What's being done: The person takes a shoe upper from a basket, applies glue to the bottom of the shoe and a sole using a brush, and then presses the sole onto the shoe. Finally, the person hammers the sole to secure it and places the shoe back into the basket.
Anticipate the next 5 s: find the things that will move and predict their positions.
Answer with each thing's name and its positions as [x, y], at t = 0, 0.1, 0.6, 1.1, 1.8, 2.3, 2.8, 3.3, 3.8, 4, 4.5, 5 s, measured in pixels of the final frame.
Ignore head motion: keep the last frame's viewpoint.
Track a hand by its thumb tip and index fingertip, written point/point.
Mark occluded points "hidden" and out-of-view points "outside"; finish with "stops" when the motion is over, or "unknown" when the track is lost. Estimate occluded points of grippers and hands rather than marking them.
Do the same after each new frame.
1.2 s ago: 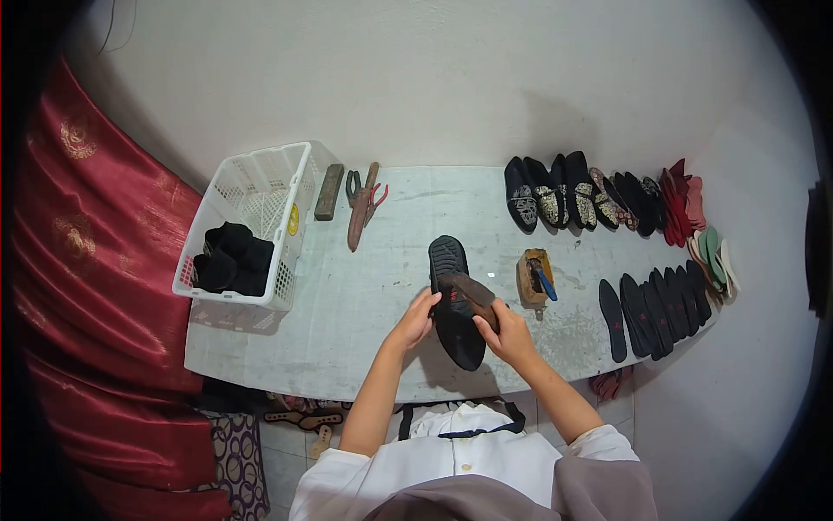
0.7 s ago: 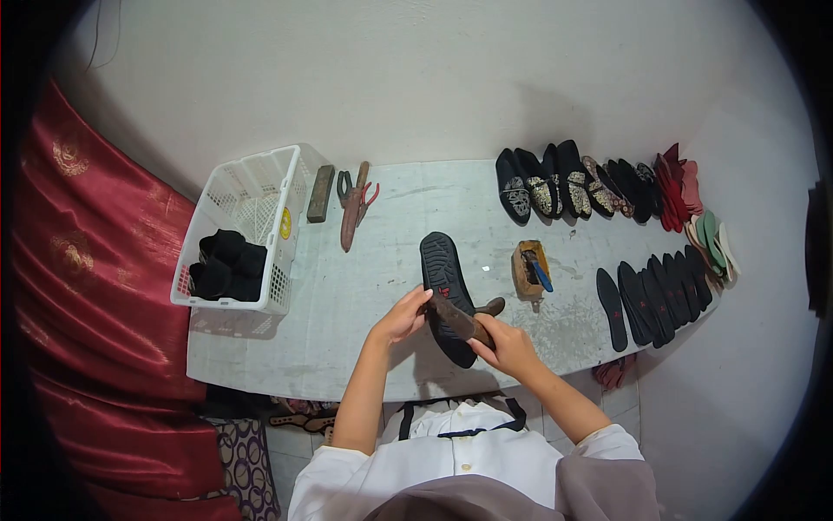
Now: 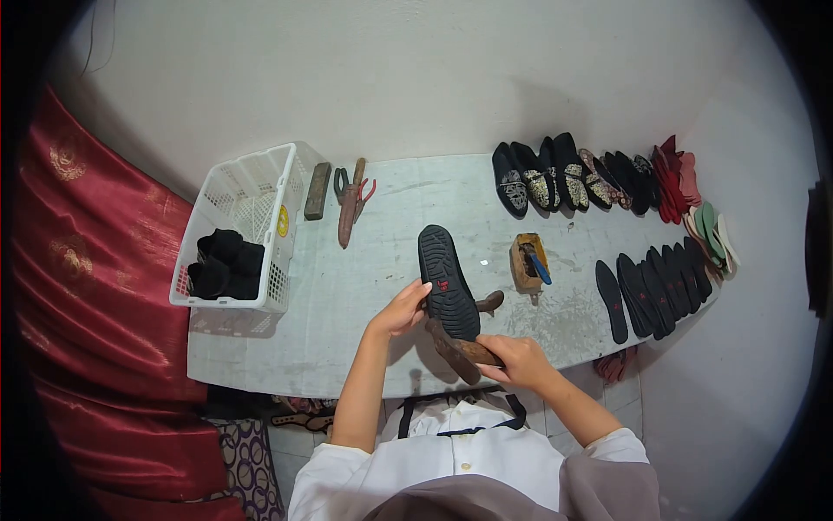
hammer with wooden handle: [471, 353] [472, 351] [488, 373] [474, 318] [457, 245] [466, 285] [486, 340] [591, 308] [578, 300] [595, 307] stops
left hand: [426, 282]/[437, 282] [427, 282]/[439, 282] [428, 281]/[439, 280] [428, 283]/[441, 280] [428, 281]/[438, 279] [427, 283]/[439, 282] [427, 282]/[438, 277] [430, 283]/[440, 276] [431, 238]/[416, 237] [431, 231]/[430, 234] [429, 231]/[431, 240] [423, 212]/[429, 225]
right hand: [473, 366]/[480, 340] [477, 367]/[482, 342] [495, 383]/[496, 361] [478, 336]/[483, 315] [456, 266]/[468, 249] [470, 309]/[479, 290] [498, 358]/[498, 334] [581, 322]/[592, 314] [567, 316]/[576, 314] [507, 332]/[502, 328] [465, 329]/[455, 329] [464, 311]/[454, 317]

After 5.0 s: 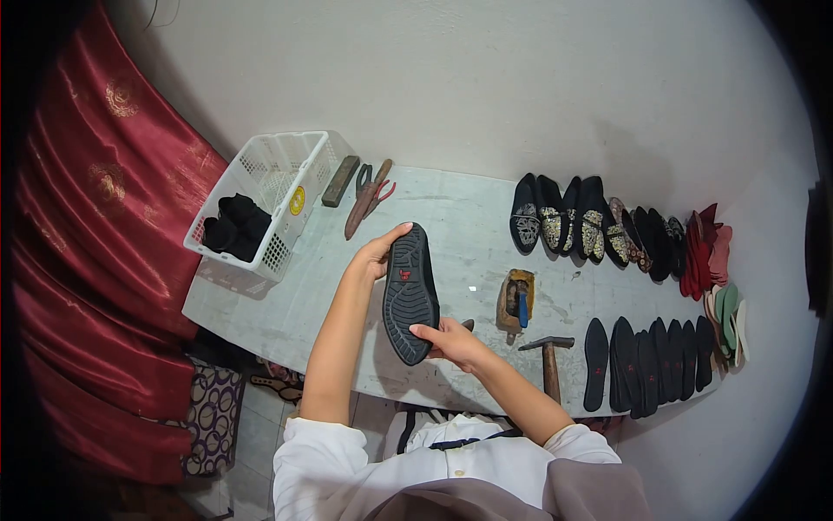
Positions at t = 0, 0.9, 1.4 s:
black loafer with gold-patterned toe: [410, 293] [412, 284] [350, 253]
left hand: [408, 224]/[413, 237] [364, 341]/[342, 294] [327, 321]/[301, 287]
right hand: [412, 327]/[407, 330] [476, 274]/[461, 244] [396, 235]/[388, 200]

